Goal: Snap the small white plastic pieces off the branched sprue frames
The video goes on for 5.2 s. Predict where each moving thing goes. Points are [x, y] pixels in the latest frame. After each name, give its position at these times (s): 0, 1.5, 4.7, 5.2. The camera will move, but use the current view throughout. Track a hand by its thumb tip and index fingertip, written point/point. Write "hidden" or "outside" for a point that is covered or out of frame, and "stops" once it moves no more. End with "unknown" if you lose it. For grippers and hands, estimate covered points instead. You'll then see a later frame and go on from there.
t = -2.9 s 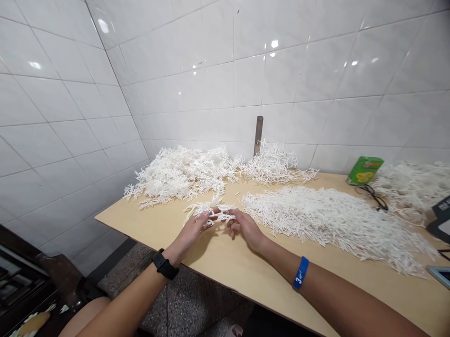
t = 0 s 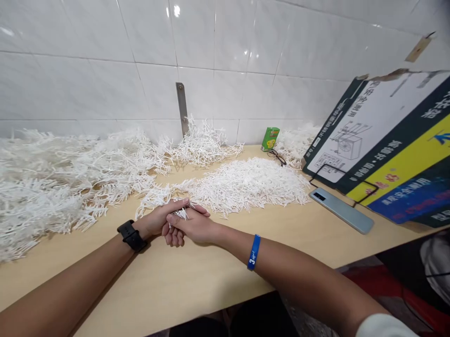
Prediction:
white branched plastic sprue frame: [162, 200] [206, 223] hidden [162, 216]
left hand: [191, 200]/[205, 215] [247, 225]/[258, 221] unknown
right hand: [161, 218]/[165, 236] [240, 239]/[236, 227] unknown

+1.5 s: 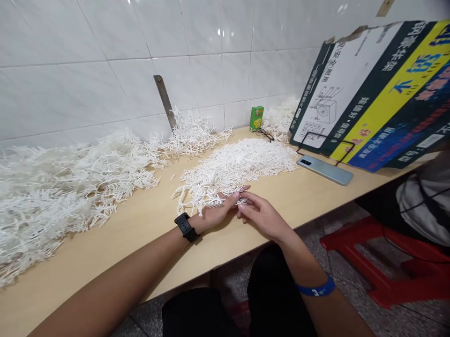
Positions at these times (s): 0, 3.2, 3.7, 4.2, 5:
white branched plastic sprue frame: [207, 198] hidden [168, 201] [122, 258] [111, 278]

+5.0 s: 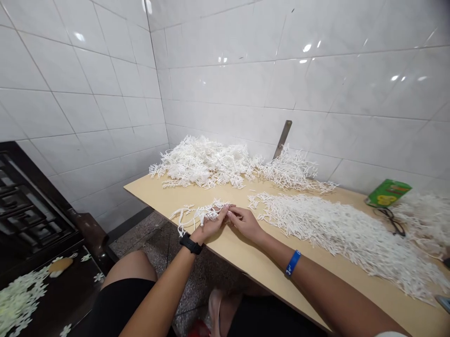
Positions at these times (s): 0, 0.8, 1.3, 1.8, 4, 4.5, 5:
white branched plastic sprue frame: [200, 215] [200, 222] [190, 221] [190, 222] [201, 224] [196, 224] [201, 227]
left hand: [230, 207]/[237, 208] [223, 226]/[230, 221] [217, 203]/[222, 210] [215, 205]/[221, 206] unknown
right hand: [227, 214]/[224, 218] [228, 222]/[226, 229] [247, 206]/[241, 207] [242, 202]/[243, 196] [226, 227]/[226, 235] [239, 212]/[236, 216] [246, 210]/[238, 212]

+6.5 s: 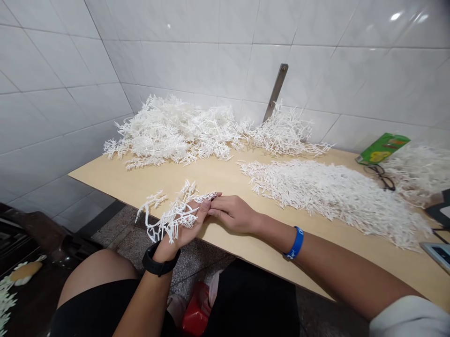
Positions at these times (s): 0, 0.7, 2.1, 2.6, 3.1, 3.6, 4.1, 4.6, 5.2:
right hand: [208, 212]/[209, 219] [208, 213]/[216, 226] [212, 209]/[208, 213] [213, 207]/[219, 216] [214, 205]/[216, 211] [214, 207]/[209, 209] [213, 203]/[208, 201] [213, 208]/[208, 207] [213, 210]/[217, 216]

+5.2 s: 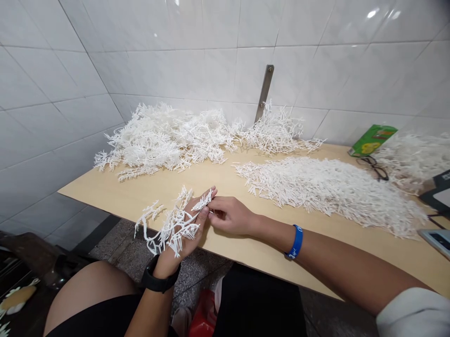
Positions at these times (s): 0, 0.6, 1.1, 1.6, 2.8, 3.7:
left hand: [210, 208]/[217, 191] [197, 201]/[207, 190] [204, 205]/[210, 187] [210, 211]/[215, 193] [205, 209]/[211, 192] [200, 206]/[208, 190]
right hand: [210, 217]/[215, 223] [231, 190]/[222, 188] [205, 215]/[203, 215] [206, 215]/[204, 222] [207, 218]/[204, 223] [205, 212]/[206, 211]

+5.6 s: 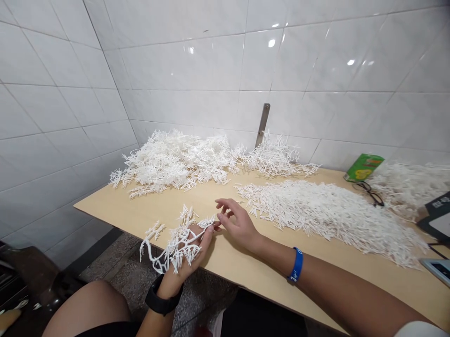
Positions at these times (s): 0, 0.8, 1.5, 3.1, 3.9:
left hand: [200, 235]/[210, 229] [201, 221]/[209, 217] [212, 227]/[215, 210] unknown
right hand: [219, 216]/[214, 208] [220, 217]/[217, 222] [211, 225]/[210, 227] [213, 230]/[220, 240] [211, 222]/[211, 230]

